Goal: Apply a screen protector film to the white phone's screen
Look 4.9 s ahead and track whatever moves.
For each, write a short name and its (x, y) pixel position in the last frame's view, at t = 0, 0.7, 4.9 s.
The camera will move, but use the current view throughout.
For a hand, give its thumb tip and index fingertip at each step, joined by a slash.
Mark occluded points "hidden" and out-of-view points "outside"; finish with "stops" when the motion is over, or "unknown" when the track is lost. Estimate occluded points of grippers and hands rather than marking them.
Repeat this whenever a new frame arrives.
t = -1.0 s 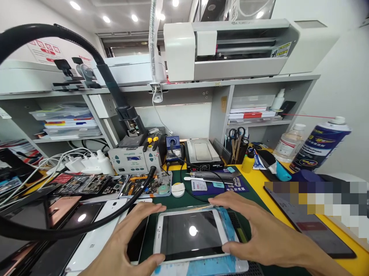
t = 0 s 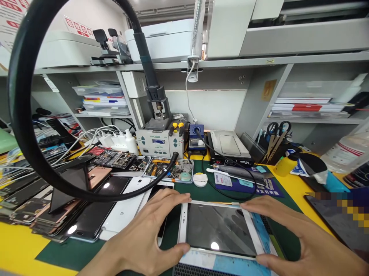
left hand: (178, 245)/(190, 199) (179, 245)/(189, 197) (162, 243)/(183, 242)
right hand: (258, 253)/(241, 208) (259, 254)/(243, 209) (262, 254)/(245, 216)

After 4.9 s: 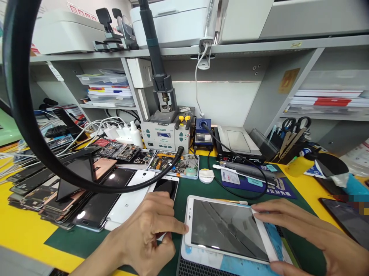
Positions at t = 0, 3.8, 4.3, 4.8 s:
left hand: (168, 239)/(189, 241) (170, 234)/(188, 241) (173, 232)/(192, 233) (167, 229)/(191, 230)
right hand: (273, 258)/(256, 217) (275, 259)/(257, 211) (282, 270)/(255, 215) (285, 273)/(255, 213)

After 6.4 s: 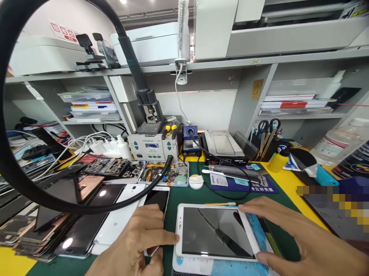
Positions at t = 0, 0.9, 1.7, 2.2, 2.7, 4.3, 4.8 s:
left hand: (161, 250)/(181, 247) (159, 251)/(178, 250) (155, 237)/(169, 230) (165, 225)/(173, 215) (184, 267)/(186, 211) (175, 232)/(194, 235) unknown
right hand: (259, 252)/(240, 208) (260, 252)/(242, 209) (257, 238)/(242, 204) (253, 213)/(242, 206) (248, 211)/(240, 206) (242, 208)/(237, 203) (245, 197)/(240, 200)

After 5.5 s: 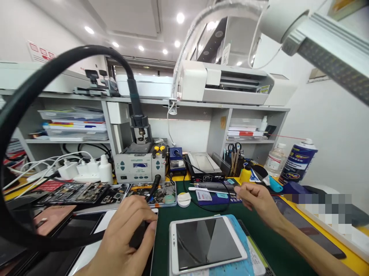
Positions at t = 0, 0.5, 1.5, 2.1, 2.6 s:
small white wipe: (184, 197) (184, 196) (160, 217) (160, 211) (157, 209)
left hand: (150, 222)/(157, 226) (146, 220)/(149, 228) (160, 216)/(162, 226) (159, 213)/(156, 227) (157, 212)/(153, 226)
right hand: (235, 186)/(244, 202) (180, 194)/(181, 188) (151, 225)/(155, 221) (155, 205)/(152, 217) (159, 201)/(153, 211)

